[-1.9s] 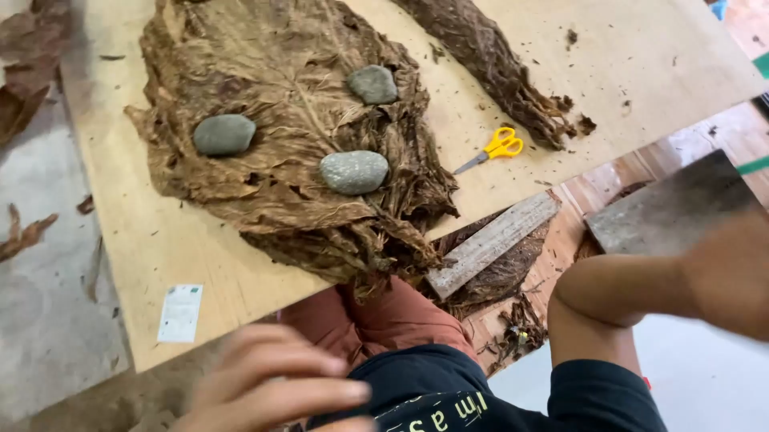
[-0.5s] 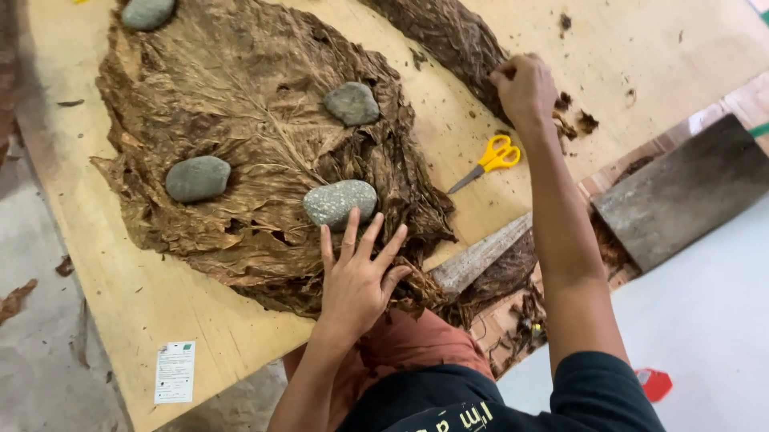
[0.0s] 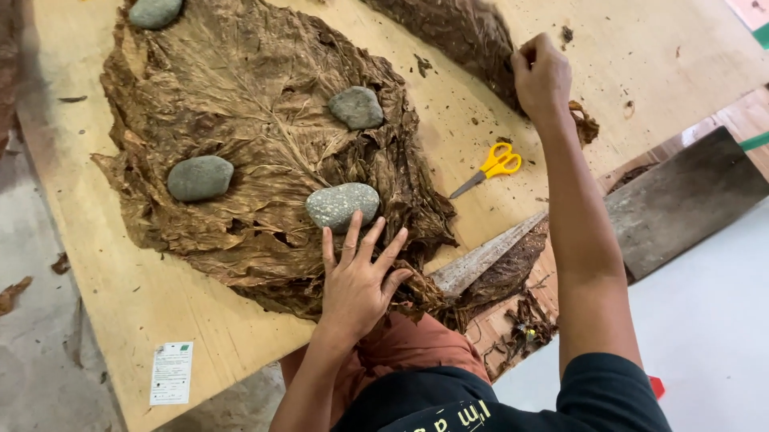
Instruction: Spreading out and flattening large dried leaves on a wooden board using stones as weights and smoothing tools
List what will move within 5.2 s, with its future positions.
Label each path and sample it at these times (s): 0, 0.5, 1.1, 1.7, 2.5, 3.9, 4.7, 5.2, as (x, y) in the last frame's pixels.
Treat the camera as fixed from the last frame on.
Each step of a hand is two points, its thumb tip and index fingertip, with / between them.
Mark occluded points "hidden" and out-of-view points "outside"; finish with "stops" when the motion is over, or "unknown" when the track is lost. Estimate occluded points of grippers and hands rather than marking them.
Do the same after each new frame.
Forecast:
broad dried tobacco leaf: (463, 36) (422, 95) (417, 105) (379, 109) (396, 121) (418, 120) (432, 101) (411, 101)
long folded dried leaf: (481, 50) (433, 96) (426, 107) (395, 122) (453, 99) (460, 102) stops
left hand: (413, 273)/(403, 229) (429, 137)/(408, 123) (422, 128)/(400, 128) (363, 110)/(384, 116) (347, 124)/(371, 134) (403, 120)/(399, 116) (384, 120)/(391, 116) (337, 113)/(344, 104)
right hand: (517, 56)/(524, 54) (443, 143)/(425, 122) (422, 118)/(433, 117) (396, 158)/(389, 153) (475, 96)/(472, 92) (467, 93)/(465, 83) (477, 86)/(473, 98) (480, 74)/(468, 73)

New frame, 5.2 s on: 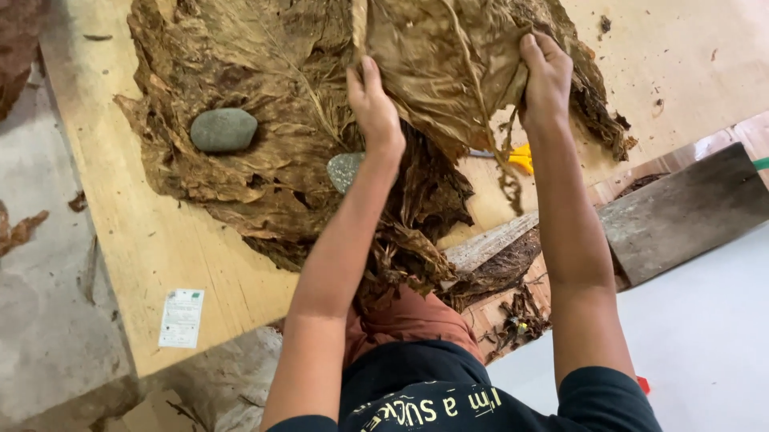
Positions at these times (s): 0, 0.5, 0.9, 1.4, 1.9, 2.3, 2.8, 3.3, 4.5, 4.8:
broad dried tobacco leaf: (447, 60) (357, 113) (320, 204) (309, 164) (318, 175) (318, 178) (329, 206) (318, 177) (333, 169) (316, 155)
left hand: (371, 61)/(379, 52) (242, 167)/(216, 125) (242, 237)/(224, 206) (191, 171)/(200, 165) (186, 185)/(217, 175) (243, 218)/(242, 216) (252, 265)/(254, 277) (215, 105)/(184, 108) (186, 139)/(157, 147) (183, 85)/(141, 88)
right hand: (524, 39)/(512, 37) (447, 51)/(457, 45) (396, 158)/(389, 132) (356, 85)/(353, 92) (372, 111)/(380, 118) (386, 118)/(389, 96) (420, 160)/(430, 119) (291, 101)/(310, 87) (414, 77)/(422, 69) (350, 22)/(361, 12)

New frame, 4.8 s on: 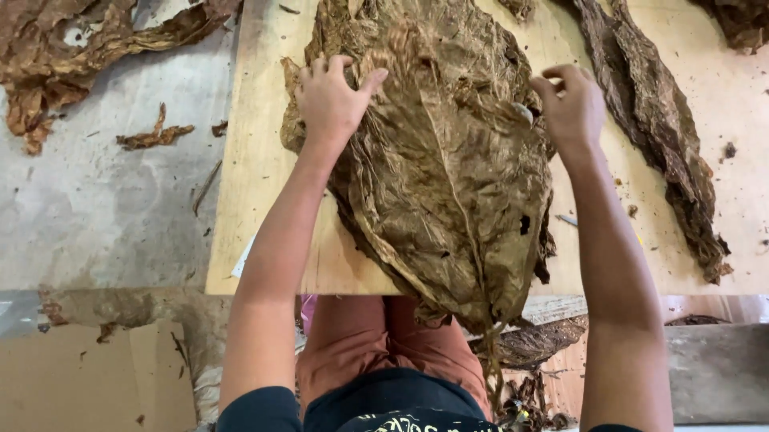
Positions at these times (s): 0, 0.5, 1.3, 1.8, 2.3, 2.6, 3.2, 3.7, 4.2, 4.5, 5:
broad dried tobacco leaf: (447, 168) (444, 161) (455, 142) (456, 150) (446, 169) (455, 162) (569, 112) (445, 113) (456, 125) (439, 126) (446, 126)
left hand: (388, 70)/(348, 59) (404, 30)/(395, 23) outside/(396, 2) (391, 18)/outside (398, 181)/(371, 177) (383, 152)/(380, 151) (372, 73)/(365, 38) (376, 80)/(364, 45) (400, 118)/(386, 54) (361, 108)/(356, 76) (450, 185)/(473, 160)
right hand: (534, 82)/(544, 80) (436, 37)/(439, 36) outside (526, 24)/(534, 39) (517, 214)/(526, 211) (534, 203)/(537, 200) (616, 54)/(613, 54) (510, 115)/(515, 116) (519, 122)/(530, 106) (523, 132)/(527, 118) (504, 145)/(504, 126)

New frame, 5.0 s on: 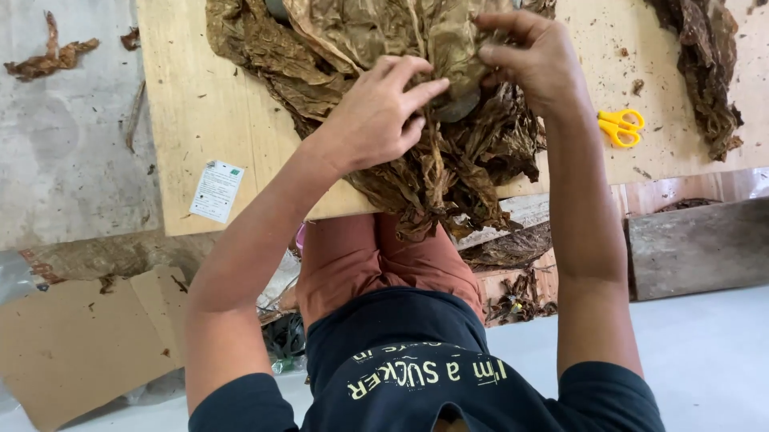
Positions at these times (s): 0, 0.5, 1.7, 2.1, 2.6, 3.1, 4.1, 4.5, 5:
broad dried tobacco leaf: (402, 34) (410, 32) (405, 13) (404, 28) (420, 43) (425, 41) (417, 11) outside outside
speckled oval stone: (457, 106) (457, 106) (552, 45) (526, 25) (541, 30) (544, 31) (465, 121) (479, 118) (479, 118)
left hand: (417, 117)/(443, 79) (430, 117)/(454, 48) outside/(412, 34) (453, 27)/(434, 60) (376, 112)/(437, 61) (421, 85)/(424, 77) (411, 185)/(418, 157) outside outside
right hand: (483, 49)/(481, 19) (534, 7)/(539, 11) (568, 91)/(549, 13) (552, 36)/outside (562, 29)/(555, 4) (567, 19)/outside (482, 131)/(478, 91) outside outside

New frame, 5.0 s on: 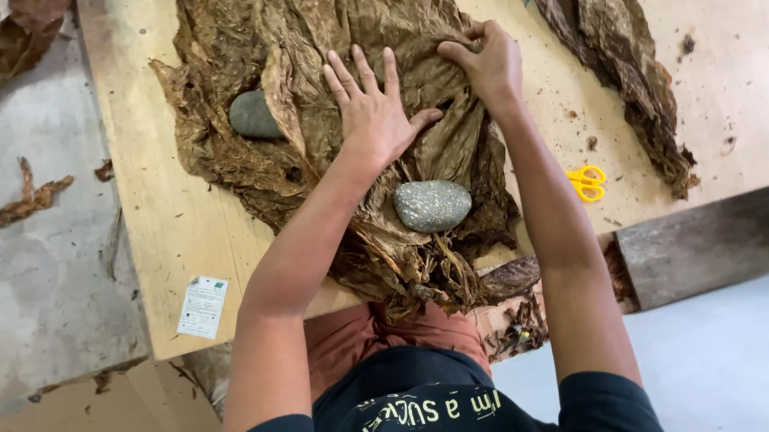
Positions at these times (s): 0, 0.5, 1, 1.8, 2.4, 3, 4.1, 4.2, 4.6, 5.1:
broad dried tobacco leaf: (384, 102) (380, 110) (382, 111) (369, 105) stops
angular gray-green stone: hidden hidden hidden (462, 85) (468, 60) (458, 63) (403, 101) stops
smooth dark gray oval stone: (255, 114) (255, 114) (255, 114) (255, 114) (255, 114) (255, 114) (255, 114) (255, 114) (215, 110) (222, 125)
left hand: (441, 113)/(385, 50) (437, 101)/(406, 53) (438, 119)/(407, 57) (433, 111)/(395, 59) (437, 111)/(401, 58) (437, 108)/(405, 58) (93, 122)/(98, 97) (70, 140)/(54, 112) (76, 168)/(58, 147) (270, 123)/(255, 95)
right hand: (443, 50)/(462, 42) (433, 23)/(443, 39) (467, 76)/(466, 78) (467, 100)/(450, 72) (470, 87)/(462, 51) (462, 94)/(460, 56) (278, 128)/(263, 113) (228, 155)/(201, 143) (210, 152)/(161, 112) unknown

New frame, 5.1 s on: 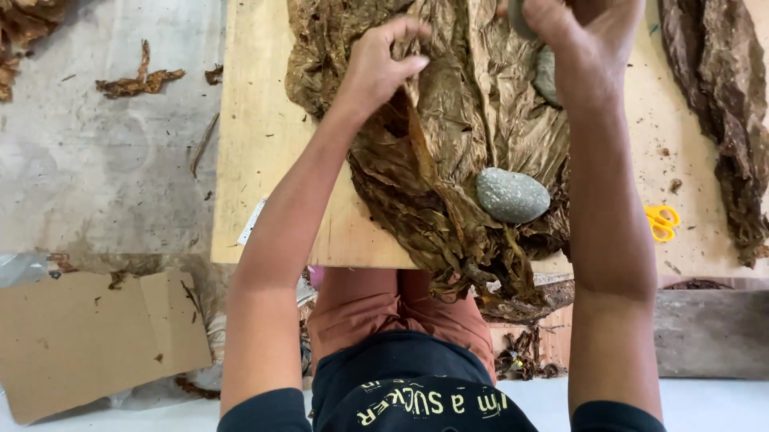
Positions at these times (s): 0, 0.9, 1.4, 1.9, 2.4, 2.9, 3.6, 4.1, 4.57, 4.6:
broad dried tobacco leaf: (481, 90) (458, 89) (463, 104) (457, 92) (462, 91) (453, 104) (457, 121) (449, 130) (448, 139) (449, 139)
smooth dark gray oval stone: (363, 50) (377, 82) (399, 95) stops
left hand: (424, 60)/(425, 28) (350, 100)/(343, 52) (368, 114)/(349, 72) (350, 116)/(345, 67) outside outside outside outside outside outside

